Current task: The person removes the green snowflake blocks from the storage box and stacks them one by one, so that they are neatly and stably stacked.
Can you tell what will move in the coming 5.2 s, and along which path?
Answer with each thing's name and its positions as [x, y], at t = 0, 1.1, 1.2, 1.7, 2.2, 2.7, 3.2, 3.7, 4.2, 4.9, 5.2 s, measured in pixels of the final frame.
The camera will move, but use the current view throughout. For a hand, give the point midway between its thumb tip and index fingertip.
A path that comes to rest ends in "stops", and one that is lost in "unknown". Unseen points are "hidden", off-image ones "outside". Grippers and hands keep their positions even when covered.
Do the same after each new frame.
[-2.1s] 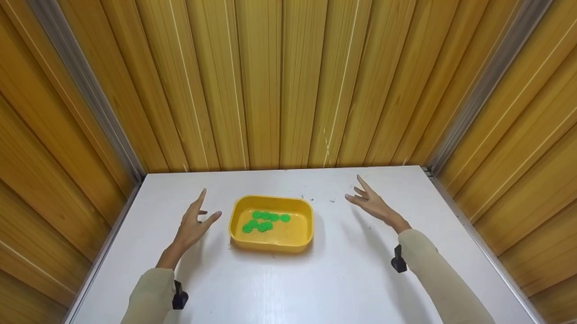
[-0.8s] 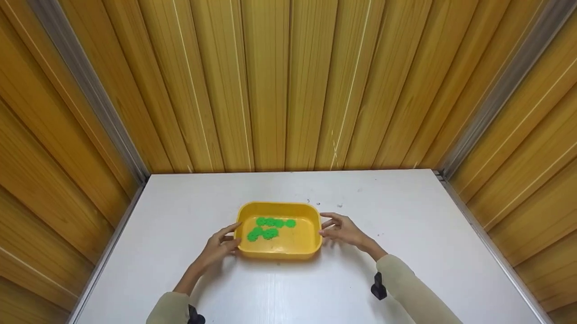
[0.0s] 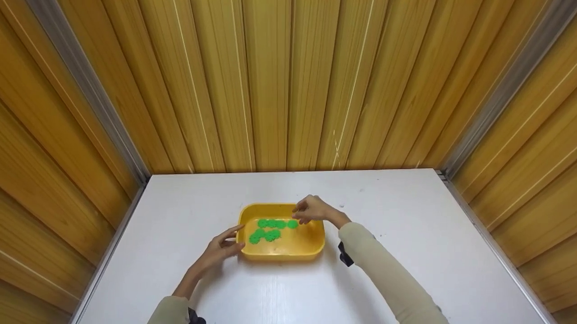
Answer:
green snowflake block: [292, 224] [290, 224] [290, 225] [291, 223] [298, 217] [310, 209] [329, 209] [337, 218] [338, 226] stops
right hand: [298, 218] [296, 229] [296, 229] [295, 226] [301, 220] [314, 214] [332, 214] [340, 223] [341, 231] stops

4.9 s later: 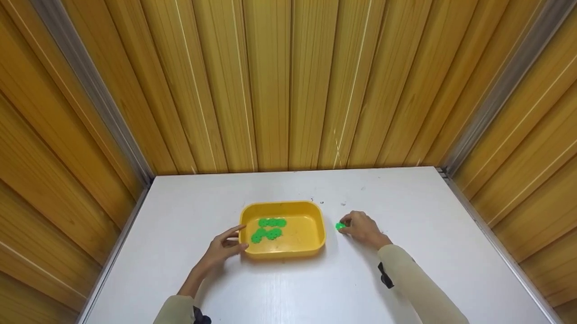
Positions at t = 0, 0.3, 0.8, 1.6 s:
right hand: [345, 231] [346, 230] [335, 205] [298, 206]

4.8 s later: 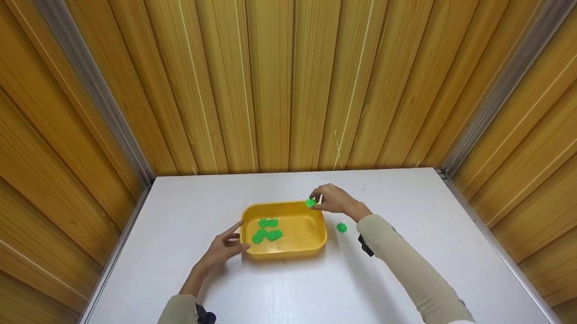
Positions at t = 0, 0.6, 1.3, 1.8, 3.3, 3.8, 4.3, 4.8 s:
green snowflake block: [310, 203] [327, 204] [341, 220] [343, 224] stops
right hand: [316, 208] [333, 209] [345, 224] stops

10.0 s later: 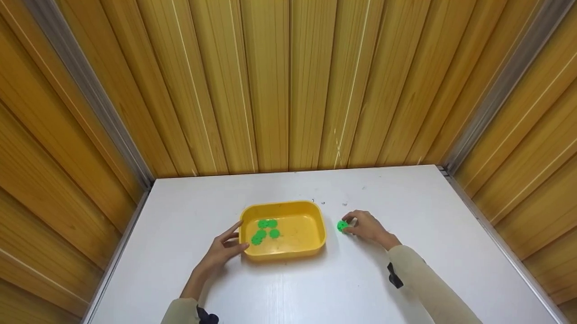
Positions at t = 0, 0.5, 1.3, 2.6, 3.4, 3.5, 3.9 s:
right hand: [348, 229] [347, 229] [347, 230] [347, 231] [341, 213] [338, 210] [322, 203]

